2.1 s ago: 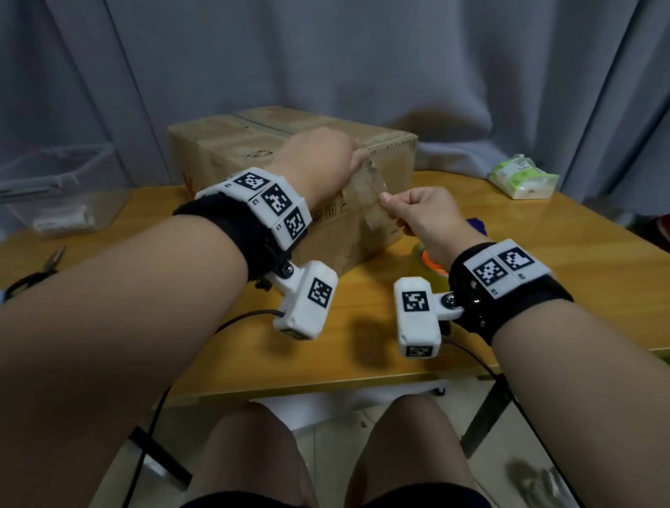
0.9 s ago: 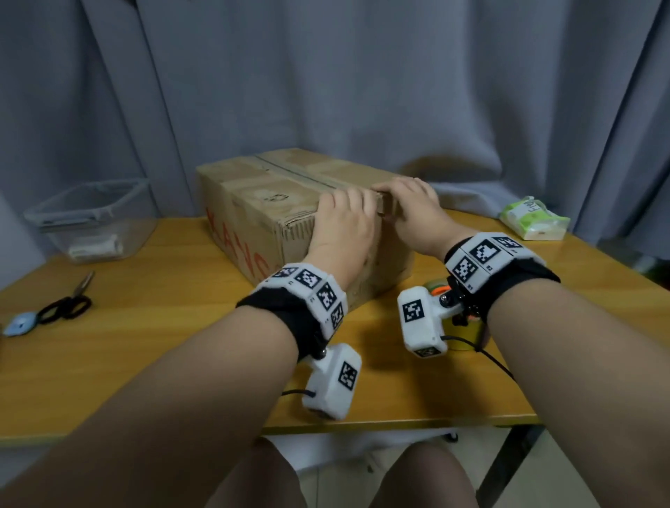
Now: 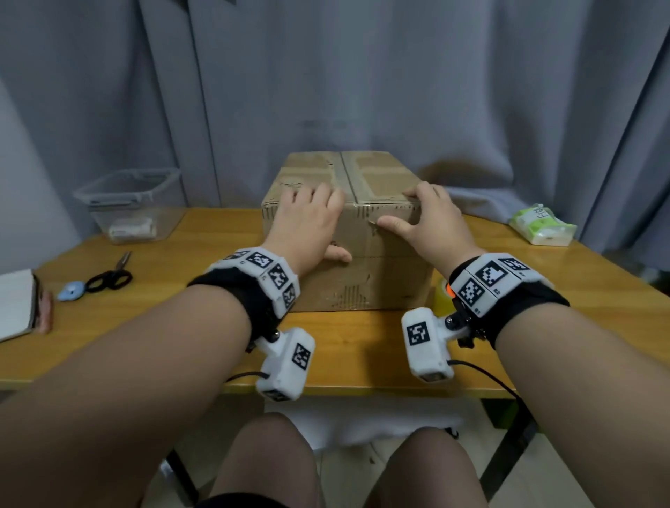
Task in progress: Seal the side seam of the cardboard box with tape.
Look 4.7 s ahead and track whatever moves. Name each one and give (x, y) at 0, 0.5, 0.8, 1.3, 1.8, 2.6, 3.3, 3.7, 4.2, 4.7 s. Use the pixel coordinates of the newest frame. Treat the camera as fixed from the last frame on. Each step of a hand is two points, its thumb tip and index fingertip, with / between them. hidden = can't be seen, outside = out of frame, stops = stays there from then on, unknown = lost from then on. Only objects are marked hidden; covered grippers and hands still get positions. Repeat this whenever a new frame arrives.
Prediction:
brown cardboard box: (347, 230) (360, 221) (359, 229) stops
blue and orange tape dispenser with tape roll: (448, 292) (448, 292) (472, 294) (507, 157) (411, 150) (403, 155) (380, 168) (372, 174) (355, 135) (343, 141)
left hand: (351, 258)/(332, 197) (400, 225)/(380, 192) (403, 221)/(382, 190) (402, 160)/(389, 175) (353, 71)/(363, 128) (348, 131)/(348, 132) (301, 153)/(304, 151) (307, 168)/(301, 172) (298, 119)/(298, 129) (279, 130)/(281, 145)
right hand: (378, 217)/(405, 195) (474, 233)/(499, 212) (462, 284)/(495, 298) (505, 178)/(531, 149) (428, 165)/(417, 113) (414, 174)/(407, 116) (380, 190)/(369, 122) (367, 205)/(365, 142) (333, 151)/(356, 109) (332, 169)/(349, 115)

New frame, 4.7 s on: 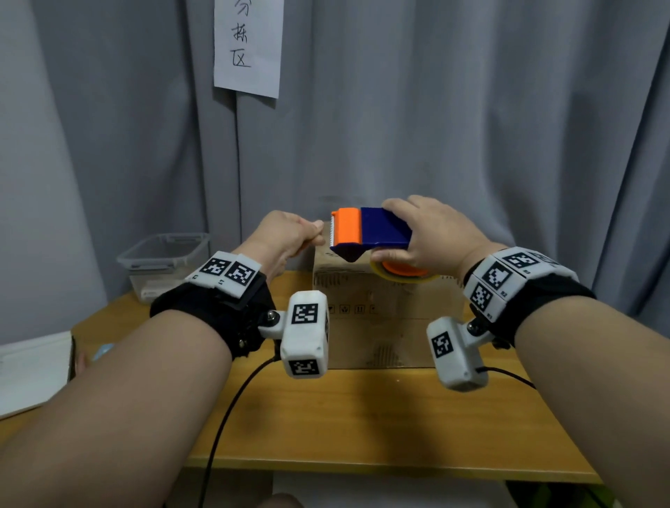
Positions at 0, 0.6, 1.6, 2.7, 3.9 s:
blue and orange tape dispenser with tape roll: (388, 242) (398, 241) (416, 252) (398, 260) (393, 265)
left hand: (322, 220)/(323, 231) (314, 197)/(318, 215) (273, 235)/(271, 255) (287, 261)/(276, 275) (313, 293)/(315, 317)
right hand: (369, 255)/(381, 209) (374, 246)/(381, 202) (379, 250)/(364, 216) (362, 260)/(353, 246) (354, 260)/(355, 247)

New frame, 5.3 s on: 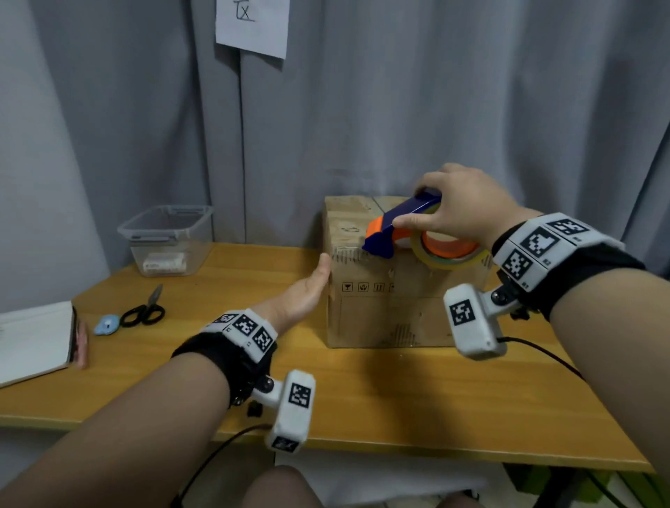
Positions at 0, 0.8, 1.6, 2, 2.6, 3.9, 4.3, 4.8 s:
brown cardboard box: (400, 274) (400, 274) (400, 274) (400, 274) (380, 267) (361, 270) (358, 271) (365, 270)
blue and orange tape dispenser with tape roll: (429, 231) (430, 231) (435, 230) (436, 232) (398, 226) (388, 229) (400, 232) (442, 225)
left hand: (335, 250)/(341, 255) (338, 267)/(346, 232) (345, 264)/(351, 230) (352, 257)/(358, 236) (327, 255)/(335, 228) (318, 249)/(316, 236) (326, 248)/(334, 243) (321, 245)/(330, 238)
right hand: (393, 217)/(416, 202) (392, 218)/(414, 198) (400, 221)/(414, 197) (403, 222)/(406, 195) (372, 224)/(354, 196) (359, 231)/(361, 204) (366, 233)/(365, 213) (411, 225)/(398, 193)

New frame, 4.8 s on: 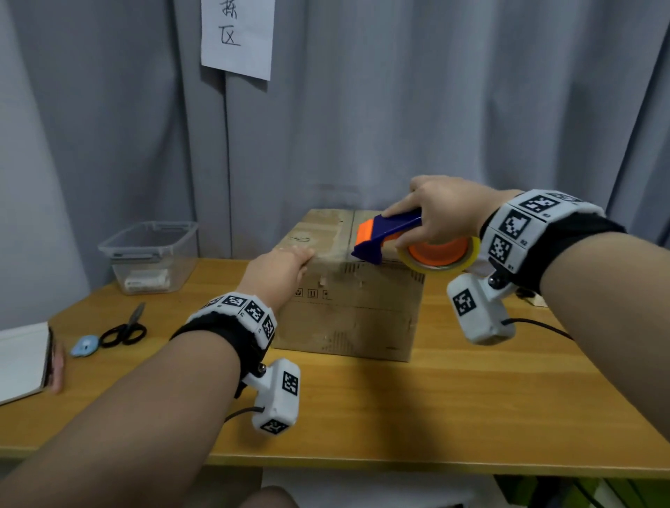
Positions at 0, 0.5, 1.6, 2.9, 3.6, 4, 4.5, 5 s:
brown cardboard box: (347, 285) (347, 283) (330, 285) stops
blue and orange tape dispenser with tape roll: (419, 241) (423, 253) (430, 259) (512, 279) (494, 297) (512, 296) (614, 318) (563, 337)
left hand: (303, 261)/(313, 254) (345, 270)/(353, 249) (324, 271)/(323, 250) (349, 279)/(352, 249) (357, 282)/(349, 260) (391, 284)/(397, 259) (393, 283)/(395, 256) (410, 283)/(401, 268)
right hand: (389, 241)/(377, 210) (390, 250)/(380, 226) (392, 255)/(383, 227) (448, 266)/(433, 236) (447, 288)/(427, 247) (448, 278)/(432, 237) (520, 299)/(497, 246) (510, 331)/(514, 308)

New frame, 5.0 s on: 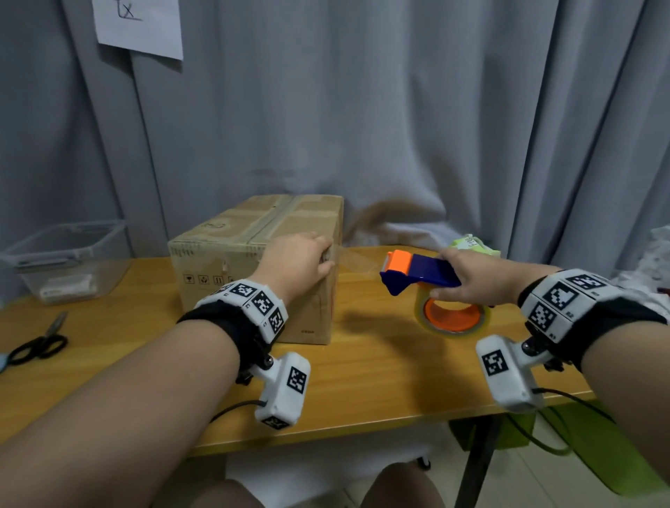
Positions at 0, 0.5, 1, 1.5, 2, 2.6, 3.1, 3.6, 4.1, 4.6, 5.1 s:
brown cardboard box: (262, 266) (262, 266) (262, 266) (262, 266) (262, 266) (262, 266) (262, 266) (258, 270) (287, 264) stops
blue and orange tape dispenser with tape roll: (438, 288) (433, 288) (452, 288) (429, 298) (393, 312) (410, 312) (402, 320) stops
left hand: (335, 258)/(328, 245) (335, 257)/(330, 237) (334, 260)/(331, 233) (329, 259)/(328, 231) (329, 260)/(328, 230) (327, 264)/(327, 231) (298, 264)/(293, 229) (200, 269)/(197, 231) (227, 263)/(229, 235) (215, 254)/(227, 247) (237, 259)/(247, 237)
right hand: (428, 294)/(433, 272) (411, 302)/(416, 266) (424, 297)/(410, 240) (394, 299)/(386, 257) (382, 310)/(400, 301) (401, 290)/(405, 293) (399, 276)/(409, 265) (255, 262)/(255, 237) (255, 259)/(255, 241) (248, 258)/(247, 259) (244, 252)/(238, 233)

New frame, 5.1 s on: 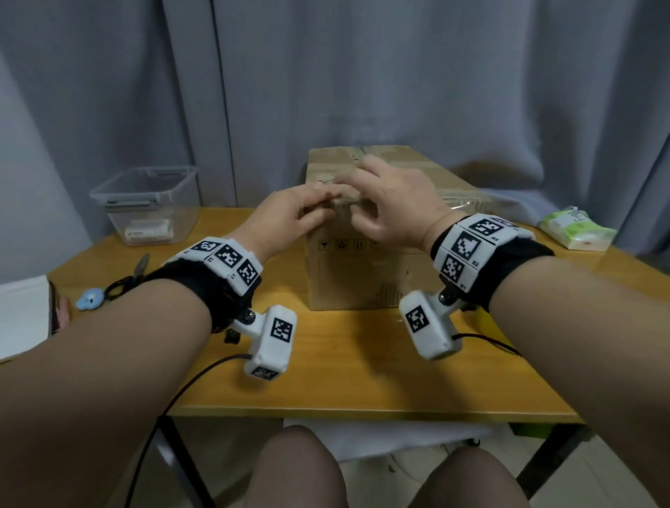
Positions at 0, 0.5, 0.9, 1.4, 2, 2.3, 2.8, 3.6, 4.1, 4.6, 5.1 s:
left hand: (332, 213)/(343, 189) (360, 184)/(352, 191) (370, 221)/(356, 188) (412, 205)/(391, 192) (436, 215)/(390, 201) (441, 199)/(403, 189) (465, 226)/(438, 197) (464, 203)/(459, 192) stops
right hand: (349, 205)/(338, 183) (378, 180)/(390, 198) (375, 228)/(385, 190) (425, 232)/(427, 170) (429, 235)/(429, 187) (465, 229)/(465, 188) (477, 230)/(479, 192) (489, 221)/(480, 221) (491, 233)/(489, 238) (470, 245)/(472, 248) (464, 251)/(470, 256)

